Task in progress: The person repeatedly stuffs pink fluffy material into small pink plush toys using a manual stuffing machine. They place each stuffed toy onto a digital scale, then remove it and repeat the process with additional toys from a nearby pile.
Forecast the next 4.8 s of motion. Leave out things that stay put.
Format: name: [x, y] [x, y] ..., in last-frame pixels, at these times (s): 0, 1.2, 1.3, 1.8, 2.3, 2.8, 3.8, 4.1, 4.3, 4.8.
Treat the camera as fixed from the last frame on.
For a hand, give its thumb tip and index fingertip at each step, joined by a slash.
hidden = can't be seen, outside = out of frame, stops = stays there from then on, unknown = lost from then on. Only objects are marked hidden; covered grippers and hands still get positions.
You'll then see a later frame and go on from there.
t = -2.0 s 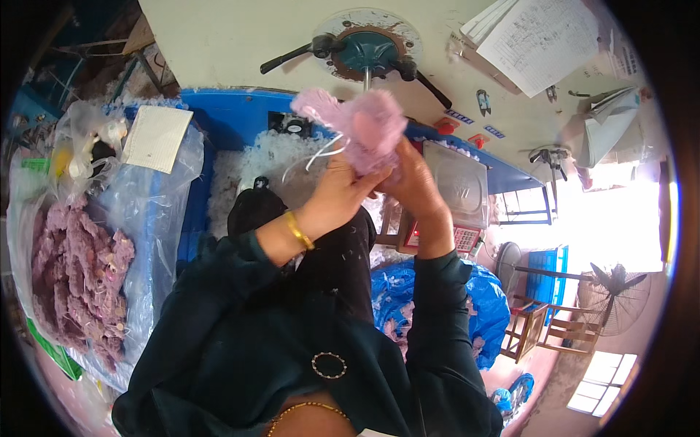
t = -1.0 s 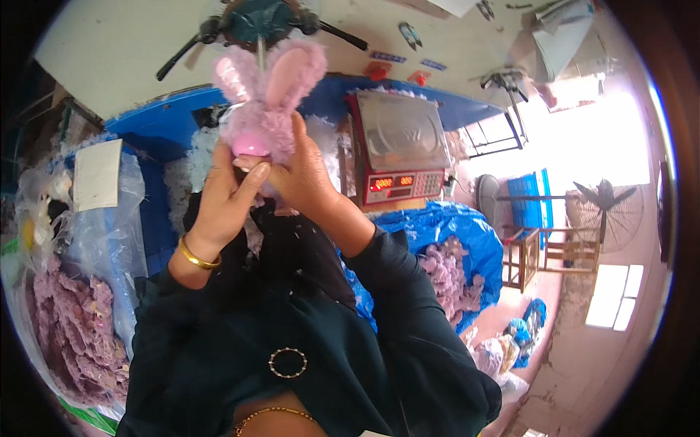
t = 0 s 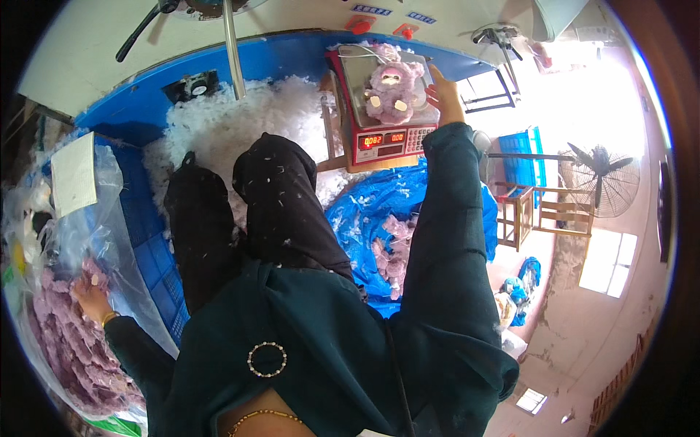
pink plush bunny toy: [392, 87] [288, 124] [338, 156] hidden hidden hidden hidden hidden hidden hidden
pink plush bunny toy: [94, 275] [105, 225] [116, 216] [217, 220] [229, 196] [227, 180] [246, 114] [215, 88] [233, 86] [241, 108]
left hand: [90, 278]/[83, 280] [98, 239]/[96, 249] [99, 230]/[102, 224] [165, 175]/[167, 176] [214, 185]/[216, 170] [218, 195]/[225, 172] [228, 108]/[224, 94] [203, 76]/[204, 62] [215, 55]/[227, 55] [222, 107]/[227, 95]
right hand: [427, 65]/[429, 78] [288, 163]/[286, 125] [352, 176]/[341, 145] [238, 233]/[227, 202] [240, 185]/[217, 185] [240, 210]/[222, 192] [256, 116]/[257, 94] [238, 96]/[249, 69] [232, 31]/[245, 1] [245, 54]/[268, 27]

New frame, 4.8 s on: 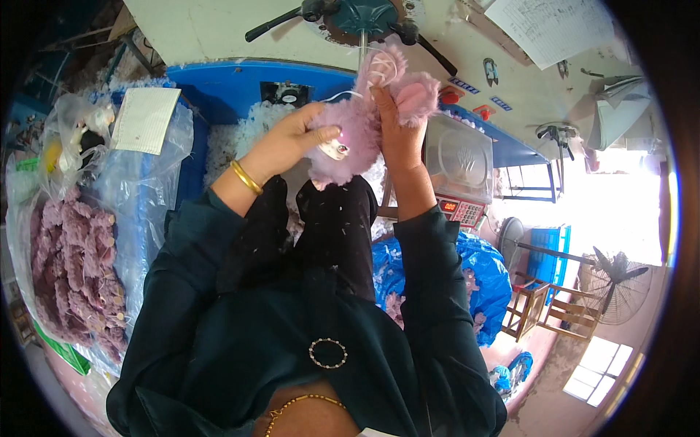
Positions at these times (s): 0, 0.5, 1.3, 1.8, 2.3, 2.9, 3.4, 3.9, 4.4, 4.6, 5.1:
pink plush bunny toy: [350, 137] [359, 103] [347, 162] [339, 126] [346, 106] [337, 108] [331, 87] [348, 99] [336, 94] [335, 125] [333, 136]
left hand: [338, 129]/[340, 120] [353, 135]/[340, 112] [322, 141]/[331, 136] [326, 107]/[354, 110] [346, 165]/[340, 137] [363, 154]/[365, 153] [347, 117]/[351, 104] [365, 134]/[366, 118] [355, 110]/[358, 97] [347, 140]/[348, 117] [303, 115]/[323, 109]
right hand: [370, 93]/[394, 78] [375, 45]/[378, 42] [359, 157]/[343, 154] [349, 111]/[366, 120] [352, 84]/[365, 88] [354, 65]/[365, 74] [352, 68]/[363, 80] [363, 84]/[374, 92] [353, 67]/[365, 76] [347, 85]/[362, 95] [350, 101]/[362, 111]

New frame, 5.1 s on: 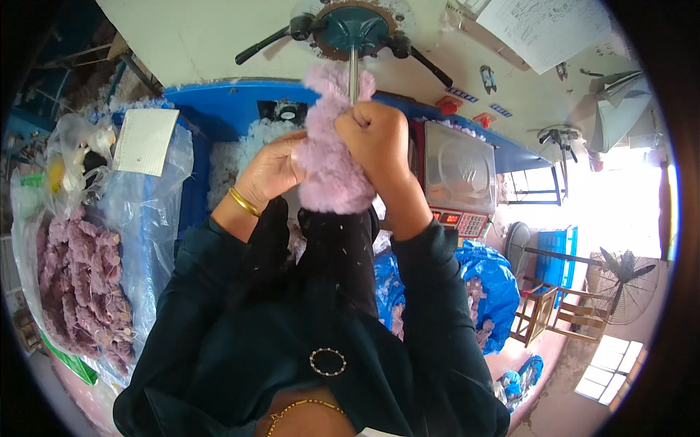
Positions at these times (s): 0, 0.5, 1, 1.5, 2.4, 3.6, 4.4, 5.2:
pink plush bunny toy: [332, 153] [373, 136] [361, 125] [368, 131] [358, 116] [455, 171] hidden hidden
pink plush bunny toy: hidden hidden hidden hidden hidden hidden [102, 243] [233, 208]
left hand: [297, 137]/[318, 129] [350, 109]/[376, 122] [376, 167]/[369, 143] [365, 162]/[344, 110] [363, 121]/[348, 98] [187, 210]/[188, 208] [118, 248]/[104, 243] [203, 237]/[191, 202]
right hand: [343, 122]/[356, 131] [374, 104]/[370, 110] [355, 180]/[360, 116] [344, 168]/[367, 117] [338, 126]/[349, 97] [497, 172]/[497, 183] [471, 255]/[476, 239] [269, 203]/[246, 197]

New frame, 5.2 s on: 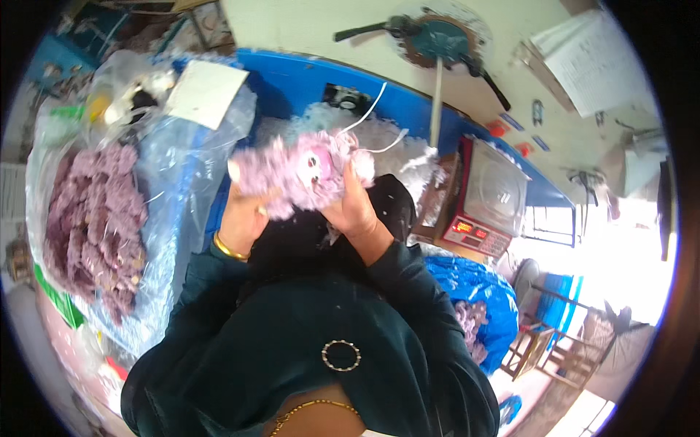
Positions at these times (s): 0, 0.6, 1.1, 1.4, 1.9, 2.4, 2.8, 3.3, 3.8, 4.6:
pink plush bunny toy: [303, 172] [376, 204] [383, 222] [385, 215] [411, 163] [414, 132] [421, 146] [427, 126] [413, 165] [423, 133]
left hand: [265, 193]/[260, 155] [370, 198]/[380, 197] [383, 222]/[382, 202] [388, 213]/[392, 192] [419, 144]/[419, 132] [414, 89]/[414, 98] [411, 153]/[413, 134] [428, 144]/[420, 126] [398, 131]/[412, 127] [427, 143]/[414, 150]
right hand: [341, 175]/[314, 166] [376, 202]/[400, 171] [378, 232]/[382, 213] [395, 221]/[392, 202] [435, 160]/[440, 150] [442, 71]/[451, 68] [433, 145]/[447, 137] [450, 78]/[451, 83] [448, 157]/[428, 150] [426, 111]/[438, 113]

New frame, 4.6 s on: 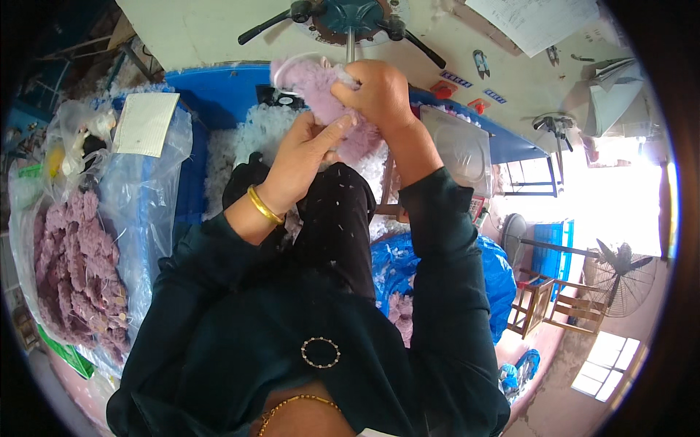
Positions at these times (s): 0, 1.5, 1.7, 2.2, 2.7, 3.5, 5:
pink plush bunny toy: [339, 111] [323, 126] [329, 90] [331, 115] [335, 105] [332, 90] [365, 115]
left hand: [341, 121]/[333, 132] [337, 163]/[332, 149] [332, 109]/[339, 108] [334, 139]/[335, 134] [339, 149]/[328, 142] [343, 130]/[340, 109] [349, 92]/[369, 102]
right hand: [338, 88]/[353, 87] [336, 90]/[348, 94] [340, 59]/[351, 66] [340, 102]/[349, 101] [345, 97]/[355, 101] [342, 92]/[356, 94] [366, 99]/[364, 84]

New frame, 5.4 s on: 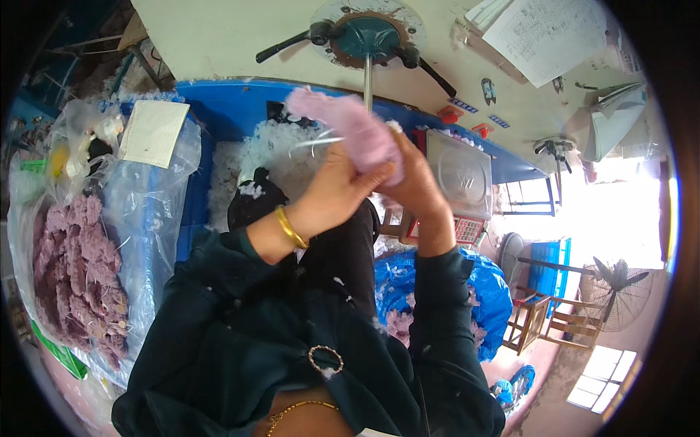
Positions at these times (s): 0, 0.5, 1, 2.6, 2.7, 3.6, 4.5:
pink plush bunny toy: [366, 140] [376, 139] [366, 119] [430, 182] [417, 196] [367, 125] hidden
pink plush bunny toy: hidden hidden hidden [107, 210] [121, 199] [361, 217] [341, 229]
left hand: [382, 170]/[378, 143] [374, 167]/[356, 125] [371, 117]/[352, 109] [103, 220]/[100, 214] [125, 219]/[117, 205] [371, 173]/[372, 161] [325, 206]/[335, 205]
right hand: [365, 182]/[371, 127] [361, 165]/[382, 119] [350, 125]/[365, 101] [425, 182]/[430, 171] [409, 213]/[418, 182] [380, 109]/[380, 95] [378, 242]/[355, 219]

